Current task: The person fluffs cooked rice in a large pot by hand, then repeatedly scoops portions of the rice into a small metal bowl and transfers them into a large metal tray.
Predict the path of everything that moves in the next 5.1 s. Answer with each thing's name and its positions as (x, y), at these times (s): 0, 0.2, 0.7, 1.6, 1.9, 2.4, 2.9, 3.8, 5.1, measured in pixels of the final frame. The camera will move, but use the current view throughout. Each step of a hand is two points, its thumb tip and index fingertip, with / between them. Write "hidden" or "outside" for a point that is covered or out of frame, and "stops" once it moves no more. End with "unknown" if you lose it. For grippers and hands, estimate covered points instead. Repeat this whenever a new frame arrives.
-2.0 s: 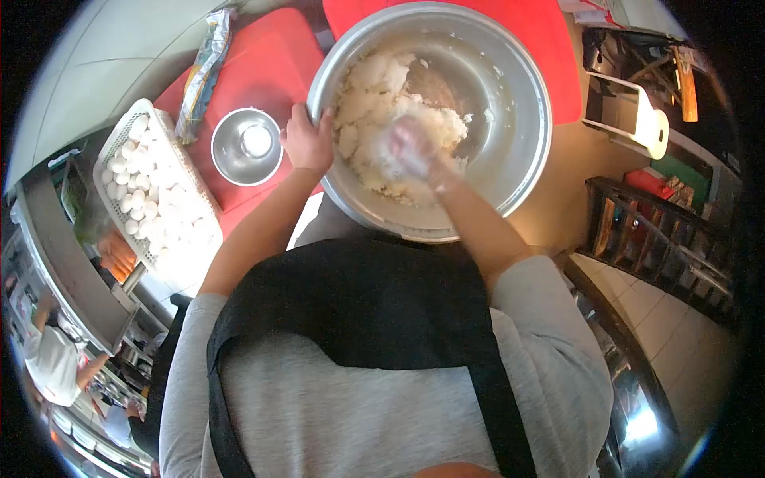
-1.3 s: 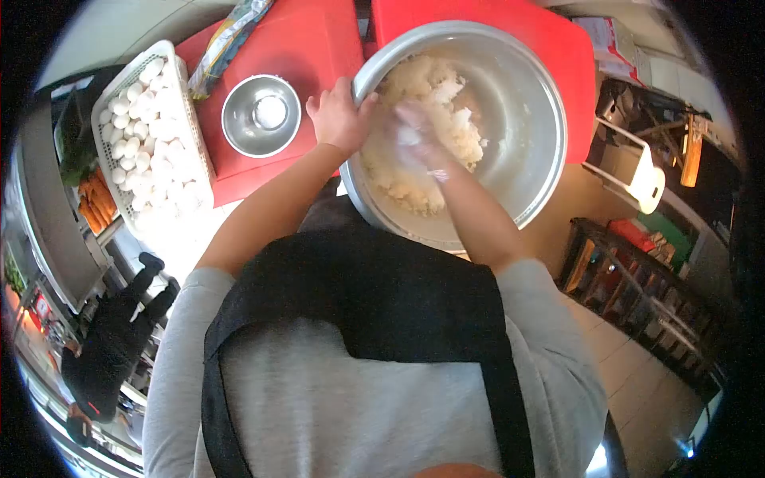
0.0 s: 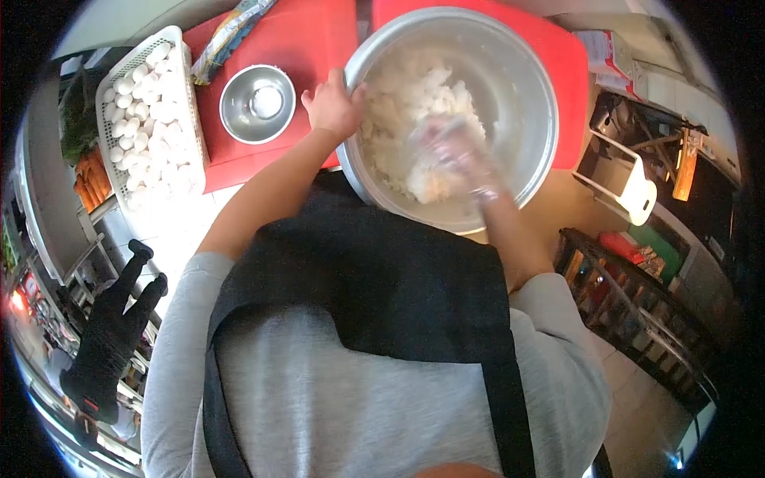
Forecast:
white plastic rice paddle: (428, 141) hidden hidden (456, 107) (424, 105) (392, 94) (463, 118) (471, 149) (478, 48)
large metal rice pot: (448, 119) (450, 121) (451, 120) (454, 120) (453, 117) (451, 117) (461, 113) (461, 116) (460, 109)
left hand: (363, 89)/(342, 83) (365, 87)/(344, 83) (362, 91)/(342, 83) (365, 91)/(343, 84) (364, 91)/(343, 84) (366, 87)/(345, 80) (385, 53)/(361, 42) (384, 55)/(360, 44) (380, 60)/(358, 51)
right hand: (433, 131)/(425, 135) (484, 122)/(478, 118) (390, 148)/(392, 146) (443, 107)/(438, 101) (420, 96)/(416, 89) (389, 96)/(383, 92) (439, 124)/(445, 126) (471, 144)/(465, 146) (446, 53)/(449, 53)

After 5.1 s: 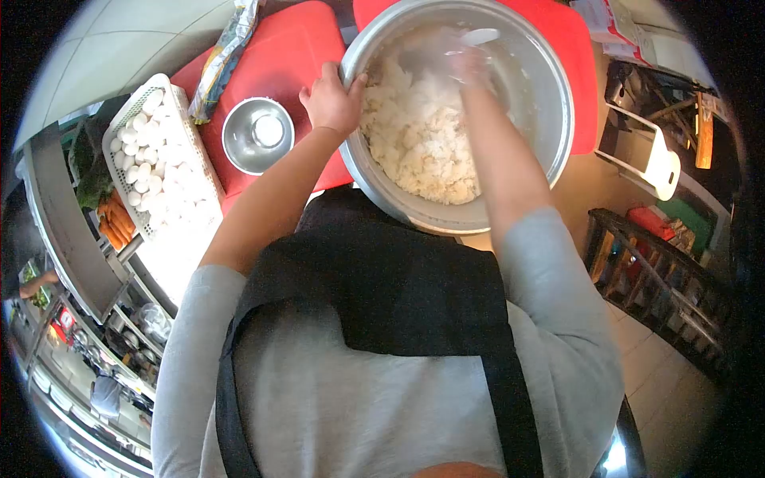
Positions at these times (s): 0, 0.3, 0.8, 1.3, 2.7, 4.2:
white plastic rice paddle: (469, 42) (394, 132) (474, 151) (476, 158) (502, 125) (416, 148)
left hand: (363, 79)/(340, 73) (363, 79)/(338, 73) (364, 79)/(339, 71) (365, 81)/(339, 72) (358, 102)/(333, 94) (358, 101)/(335, 94)
right hand: (435, 54)/(439, 52) (386, 145)/(385, 138) (458, 146)/(462, 152) (444, 151)/(448, 160) (494, 108)/(485, 106) (393, 123)/(389, 114)

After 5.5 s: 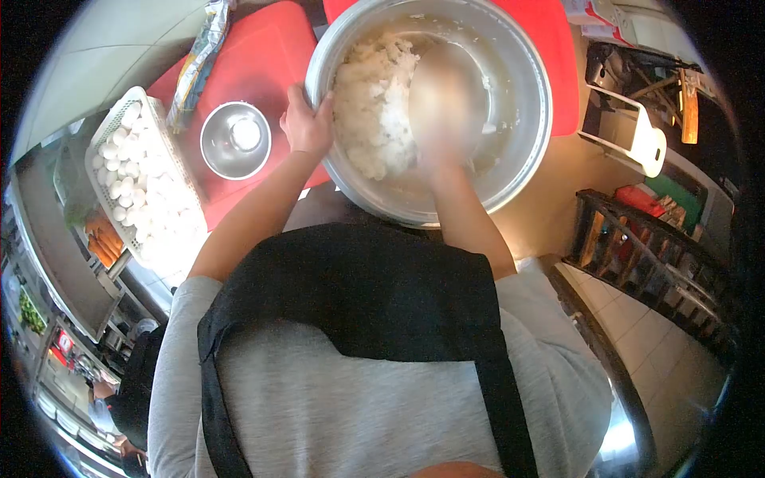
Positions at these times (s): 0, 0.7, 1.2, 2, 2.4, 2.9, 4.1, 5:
small metal bowl: (235, 140) (235, 140) (235, 140) (276, 26) (276, 24) (307, 4) (269, 63) (310, 113)
white plastic rice paddle: hidden (374, 124) (417, 107) (469, 92) (419, 88) (434, 116) (406, 142) (388, 87)
large metal rice pot: (429, 111) (429, 109) (356, 85) stops
left hand: (330, 97)/(307, 88) (332, 96)/(305, 90) (228, 164)/(217, 180) (272, 68)/(282, 64) (282, 66)/(290, 60) (260, 41)/(270, 38) (219, 103)/(231, 98) (272, 149)/(278, 145)
right hand: (430, 113)/(426, 114) (376, 77)/(367, 78) (416, 88)/(419, 82) (489, 101)/(488, 97) (408, 92)/(406, 86) (457, 122)/(452, 113) (413, 143)/(411, 138) (402, 115)/(384, 93)

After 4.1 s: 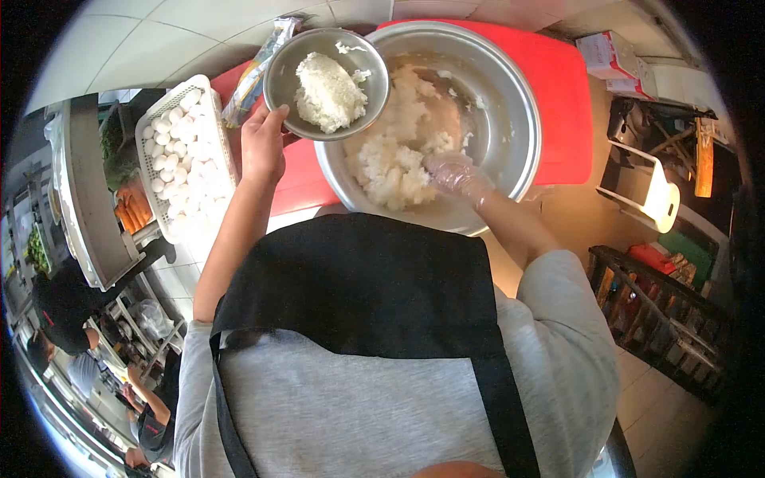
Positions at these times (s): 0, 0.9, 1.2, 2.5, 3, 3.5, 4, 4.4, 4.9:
small metal bowl: (326, 84) (349, 131) (364, 132) (27, 229) (55, 191) (268, 138) (266, 136) (249, 146) (297, 163)
white plastic rice paddle: (426, 171) (415, 119) (383, 102) (281, 128) (437, 108) (423, 143) (420, 152) (417, 160) (369, 95)
left hand: (284, 105)/(293, 104) (316, 153)/(321, 150) (329, 155)/(335, 151) (23, 244)/(22, 243) (65, 240)/(70, 223) (259, 176)/(264, 163) (248, 179)/(252, 171) (228, 181)/(232, 172) (275, 184)/(282, 181)
right hand: (431, 172)/(430, 168) (423, 143)/(410, 124) (442, 148)/(419, 107) (289, 199)/(310, 155) (472, 125)/(476, 119) (432, 142)/(433, 141) (390, 172)/(389, 166) (418, 164)/(416, 154) (416, 116)/(403, 101)

